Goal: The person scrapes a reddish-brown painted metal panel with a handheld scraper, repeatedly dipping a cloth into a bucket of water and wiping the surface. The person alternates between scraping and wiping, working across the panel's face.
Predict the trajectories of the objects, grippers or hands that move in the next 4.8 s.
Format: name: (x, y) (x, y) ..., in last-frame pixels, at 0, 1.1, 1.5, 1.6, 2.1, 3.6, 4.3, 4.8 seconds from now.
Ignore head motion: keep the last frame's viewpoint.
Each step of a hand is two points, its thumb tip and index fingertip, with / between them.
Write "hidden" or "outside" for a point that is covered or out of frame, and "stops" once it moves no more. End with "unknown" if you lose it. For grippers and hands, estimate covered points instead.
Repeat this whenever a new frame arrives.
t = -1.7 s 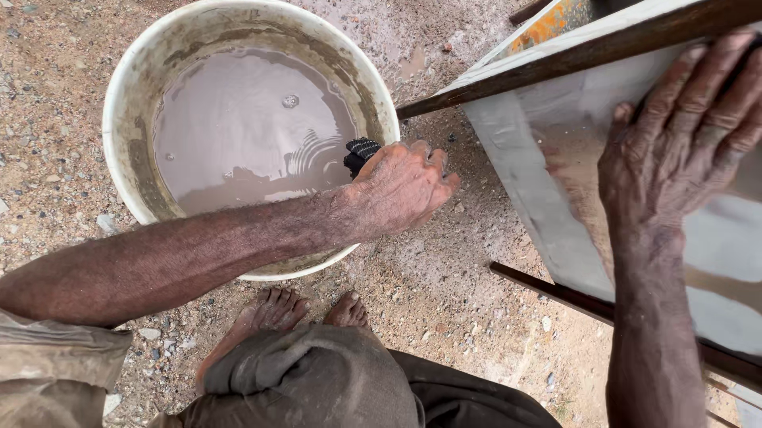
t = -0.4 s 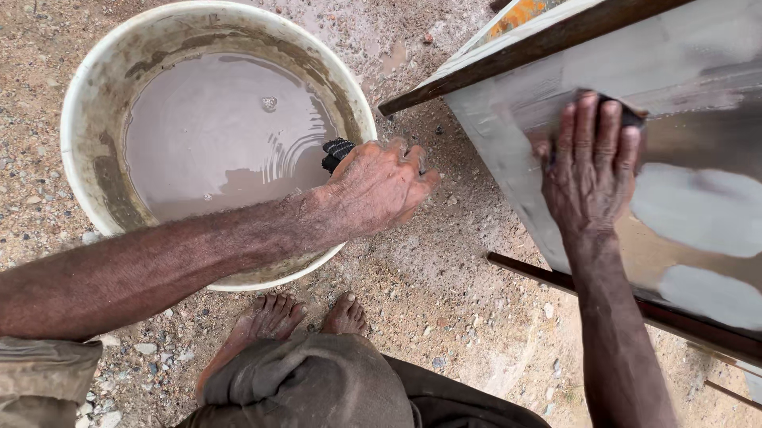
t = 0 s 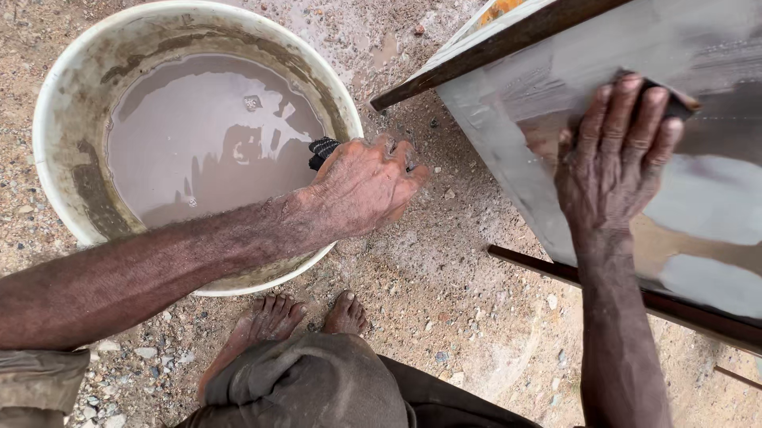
flat black sandpaper scraper: (657, 97) (639, 85) (556, 65) outside outside (534, 119) (592, 112) (574, 118)
right hand: (563, 138)/(604, 100) (550, 131)/(581, 87) (530, 116)/(530, 64) (614, 95)/(649, 33) (596, 106)/(632, 40) (517, 152)/(525, 106) (554, 145)/(575, 105) (547, 146)/(573, 102)

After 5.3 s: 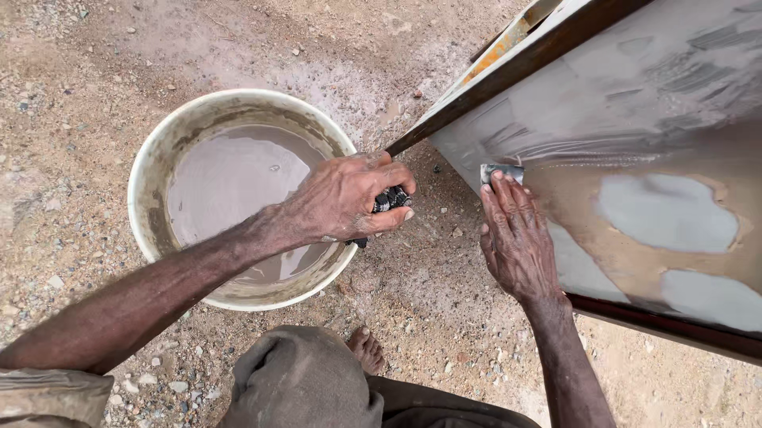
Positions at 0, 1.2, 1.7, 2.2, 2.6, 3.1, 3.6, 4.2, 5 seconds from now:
black cloth with white stripes: (388, 200) hidden (450, 90) (488, 112) (520, 131) (443, 134) (230, 189) (215, 205) (217, 209)
flat black sandpaper scraper: (501, 176) (497, 246) (499, 273) (485, 271) (478, 285) (471, 289) (473, 261) (542, 209) (751, 50)
left hand: (404, 213)/(405, 192) (544, 61)/(605, 59) (427, 127)/(457, 139) unknown
right hand: (492, 226)/(492, 187) (500, 261)/(501, 237) (507, 286)/(504, 263) (497, 288)/(492, 268) (488, 297)/(482, 280) (483, 296)/(478, 278) (477, 259)/(482, 224) (284, 191)/(283, 190) (596, 147)/(654, 95)

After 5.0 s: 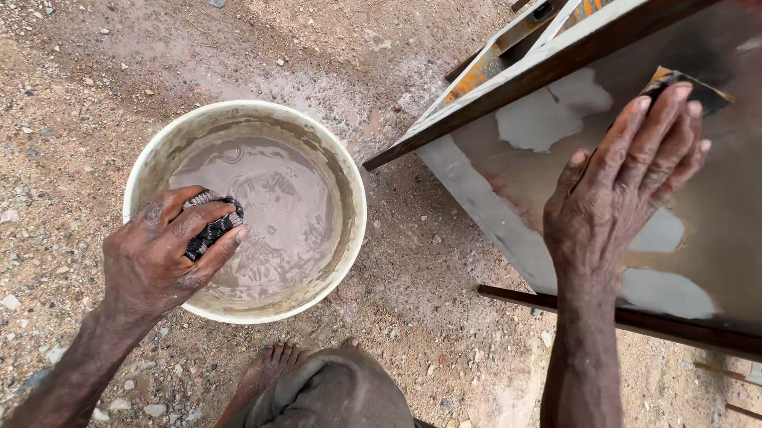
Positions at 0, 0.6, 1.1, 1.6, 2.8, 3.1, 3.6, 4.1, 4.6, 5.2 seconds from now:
flat black sandpaper scraper: (683, 93) (633, 82) (651, 76) (641, 79) (596, 91) (582, 108) (586, 116) (594, 96) (578, 100) (627, 75)
right hand: (567, 165)/(613, 124) (570, 130)/(561, 91) (569, 134)/(567, 90) (587, 127)/(577, 91) (581, 139)/(579, 112) (576, 141)/(587, 100) (560, 141)/(588, 103) (561, 138)/(572, 96) (572, 148)/(565, 106) (596, 140)/(582, 99)

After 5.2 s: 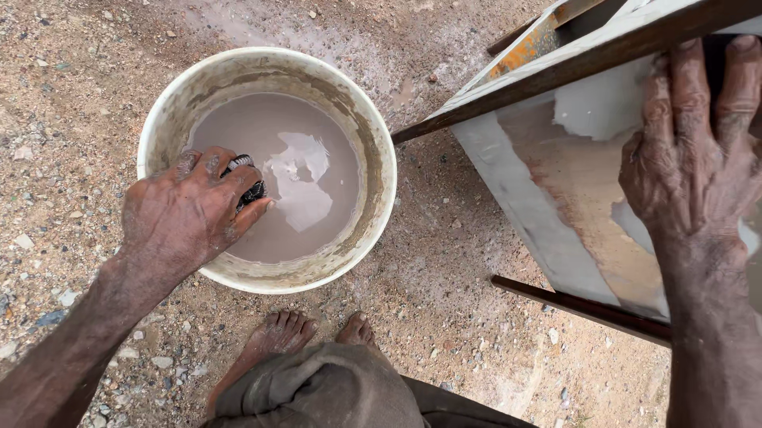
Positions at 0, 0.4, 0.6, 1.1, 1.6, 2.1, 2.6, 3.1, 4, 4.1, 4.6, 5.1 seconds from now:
black cloth with white stripes: (246, 182) (247, 181) (249, 180) (249, 178) (244, 182) (246, 180) (242, 181) (216, 185) (242, 186) (247, 184) (248, 183) (544, 153)
flat black sandpaper scraper: (722, 62) (683, 80) (734, 96) (714, 90) (715, 99) (663, 75) (657, 81) (649, 91) (730, 84) (758, 78) (747, 71) (523, 205)
left hand: (266, 208)/(247, 183) (264, 209)/(250, 177) (263, 211)/(246, 184) (265, 206)/(249, 179) (266, 208)/(248, 183) (266, 206)/(247, 181) (257, 209)/(242, 180) (262, 190)/(247, 212) (261, 211)/(244, 183) (264, 210)/(245, 183) (261, 211)/(247, 186) (528, 209)/(559, 181)
right hand: (665, 136)/(659, 86) (645, 137)/(649, 84) (634, 138)/(666, 81) (642, 142)/(663, 95) (648, 132)/(666, 92) (631, 136)/(629, 92) (626, 131)/(624, 96) (620, 135)/(624, 87) (620, 144)/(648, 97) (639, 132)/(678, 83) (624, 148)/(635, 97) (522, 239)/(532, 205)

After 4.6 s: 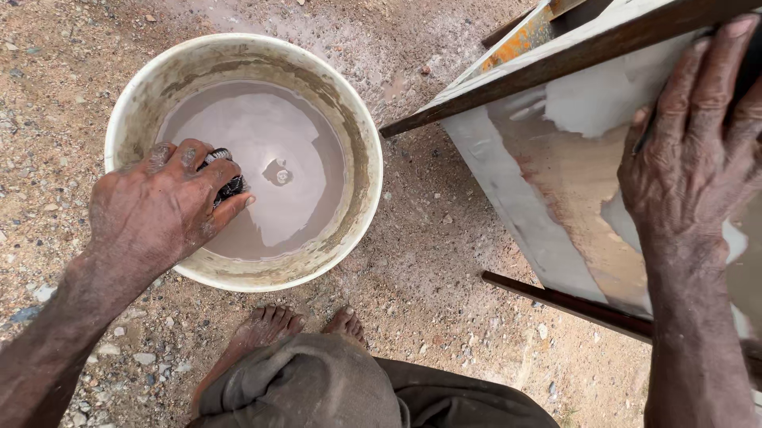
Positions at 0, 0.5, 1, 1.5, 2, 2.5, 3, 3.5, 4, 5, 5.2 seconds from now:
black cloth with white stripes: (226, 176) (529, 149) (521, 87) (517, 60) (248, 168) (321, 139) (694, 99) (469, 112) (164, 154) (199, 192) (202, 193)
flat black sandpaper scraper: (743, 65) (513, 202) (492, 259) (481, 270) (477, 280) (467, 271) (456, 278) (455, 276) (274, 176) (565, 144) (660, 147)
left hand: (240, 205)/(226, 178) (512, 208)/(544, 178) (592, 92)/(642, 74) (467, 111)/(482, 123) (282, 187)/(287, 162) (326, 161)/(342, 145) (612, 122)/(685, 155) (438, 135)/(454, 152) (206, 151)/(192, 124) (228, 207)/(214, 179) (228, 208)/(214, 179)
right hand: (615, 144)/(627, 92) (511, 236)/(521, 202) (491, 277)/(494, 255) (486, 287)/(487, 268) (488, 289)/(487, 271) (477, 280)/(476, 263) (465, 285)/(462, 270) (473, 276)/(464, 257) (307, 189)/(295, 169) (526, 172)/(556, 136) (536, 170)/(566, 136)

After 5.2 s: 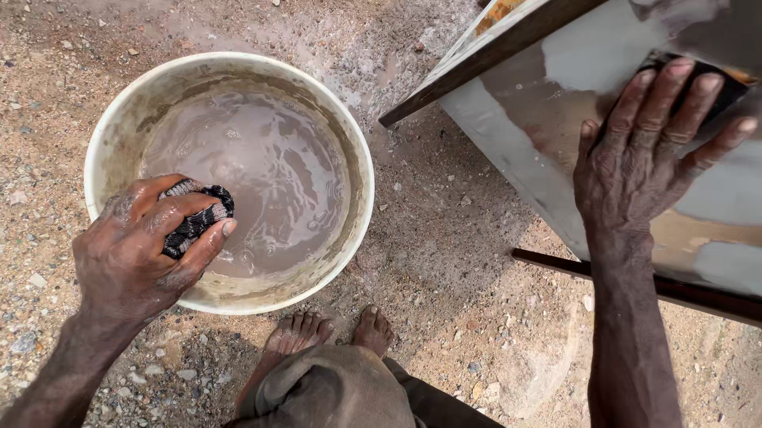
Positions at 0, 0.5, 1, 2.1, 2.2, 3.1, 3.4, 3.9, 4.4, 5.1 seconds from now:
black cloth with white stripes: (198, 219) (197, 215) (199, 211) (205, 208) (204, 207) (205, 214) (204, 215) (203, 216) (208, 210) (292, 160)
flat black sandpaper scraper: (697, 86) (559, 111) (565, 107) (675, 96) (548, 112) (684, 103) (671, 102) (522, 100) (545, 98) (500, 208)
left hand: (226, 229)/(207, 204) (225, 232)/(206, 206) (224, 229)/(203, 204) (226, 229)/(208, 206) (228, 228)/(210, 205) (229, 235)/(209, 212) (226, 233)/(208, 210) (227, 235)/(209, 210) (227, 230)/(216, 203) (301, 181)/(311, 163)
right hand: (551, 136)/(579, 92) (539, 143)/(551, 98) (535, 145)/(557, 103) (544, 146)/(564, 100) (519, 151)/(522, 107) (518, 116)/(545, 85) (523, 121)/(552, 97) (497, 126)/(510, 89) (497, 136)/(499, 100) (505, 215)/(518, 195)

